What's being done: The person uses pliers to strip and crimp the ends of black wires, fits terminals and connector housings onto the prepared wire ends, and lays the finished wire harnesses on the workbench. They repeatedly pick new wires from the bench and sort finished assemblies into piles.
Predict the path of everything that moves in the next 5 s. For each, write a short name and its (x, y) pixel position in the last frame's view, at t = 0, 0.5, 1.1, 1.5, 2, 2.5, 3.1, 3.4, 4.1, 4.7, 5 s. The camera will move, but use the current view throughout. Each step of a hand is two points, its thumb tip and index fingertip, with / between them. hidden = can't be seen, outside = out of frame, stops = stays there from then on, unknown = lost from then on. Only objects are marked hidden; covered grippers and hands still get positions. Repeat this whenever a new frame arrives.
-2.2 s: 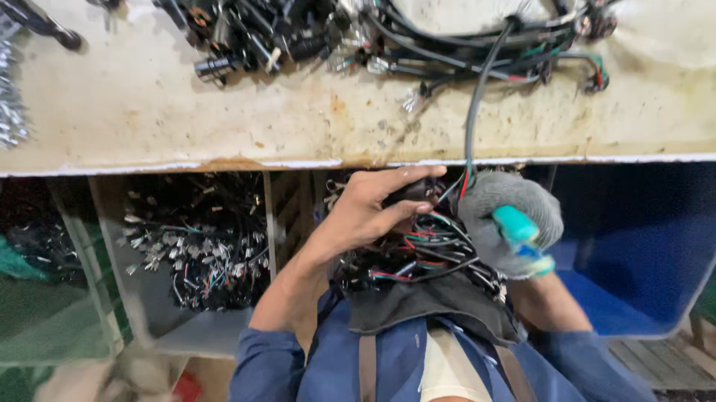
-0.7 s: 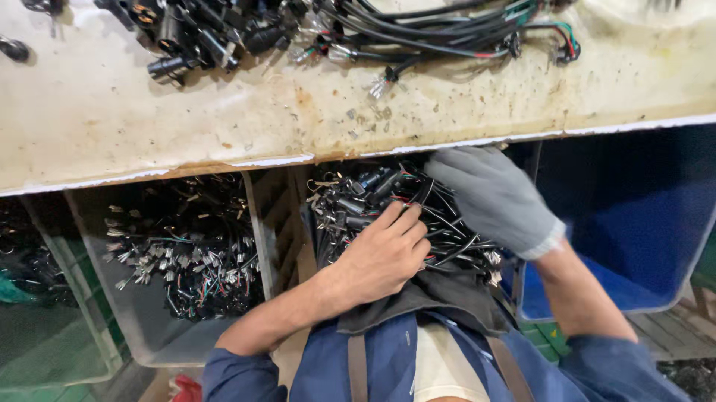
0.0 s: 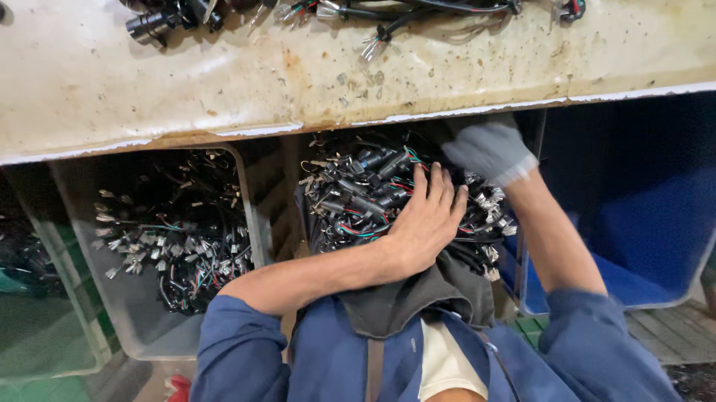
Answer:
bundle of black wire harnesses: (403, 201) (395, 191) (400, 184) (394, 183) (347, 199) (282, 225) (111, 319) (165, 305) (152, 291) stops
left hand: (435, 232)/(459, 183) (430, 206)/(440, 155) (451, 173)/(462, 147) (455, 166)/(477, 135) (443, 140)/(476, 88) (427, 128)/(404, 56) (210, 268)/(138, 238) (238, 267)/(200, 261) (261, 173)/(244, 169) (266, 103)/(262, 95) outside
right hand: (443, 135)/(446, 117) (462, 176)/(465, 167) (460, 175)/(482, 130) (413, 151)/(427, 130) (363, 196)/(358, 173) (325, 198)/(311, 176) (222, 279)/(197, 273) (270, 299)/(262, 299) (401, 30)/outside (452, 31)/(458, 2) (413, 98)/(404, 72)

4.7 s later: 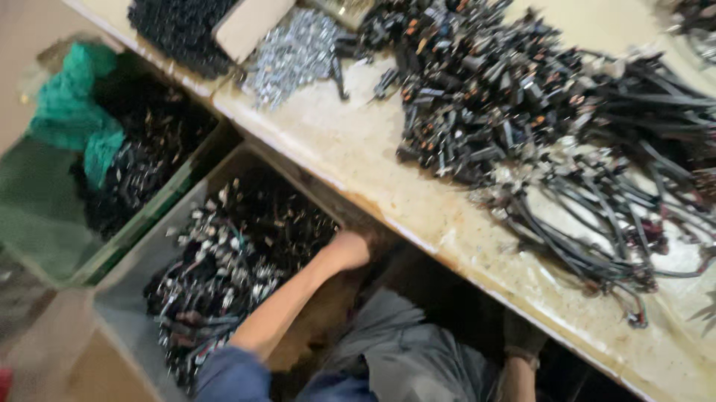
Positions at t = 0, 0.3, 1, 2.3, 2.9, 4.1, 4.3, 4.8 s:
black socket with stem: (337, 75) (337, 75) (352, 51) hidden hidden hidden hidden hidden
left hand: (380, 243)/(379, 236) (378, 134)/(376, 107) (384, 65)/(378, 52) (424, 1)/outside (476, 57)/(466, 42) (449, 58)/(457, 51) (386, 49)/(373, 35) (349, 46)/(336, 34)
right hand: (514, 296)/(526, 284) (479, 314)/(483, 296) (399, 179)/(398, 153) (407, 178)/(402, 165) (404, 175)/(399, 164) (399, 169)/(397, 155) (398, 170)/(396, 153) (381, 176)/(381, 161)

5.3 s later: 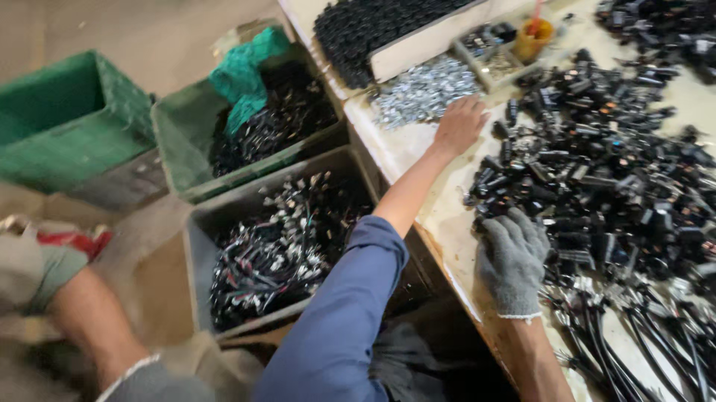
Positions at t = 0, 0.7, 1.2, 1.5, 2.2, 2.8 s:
left hand: (502, 105)/(495, 90) (522, 117)/(519, 101) (530, 117)/(526, 110) (533, 119)/(534, 108) (686, 74)/(682, 63) outside
right hand: (482, 239)/(485, 223) (492, 238)/(497, 227) (499, 239)/(502, 230) (495, 243)/(502, 227) (473, 257)/(505, 231) (489, 251)/(502, 229)

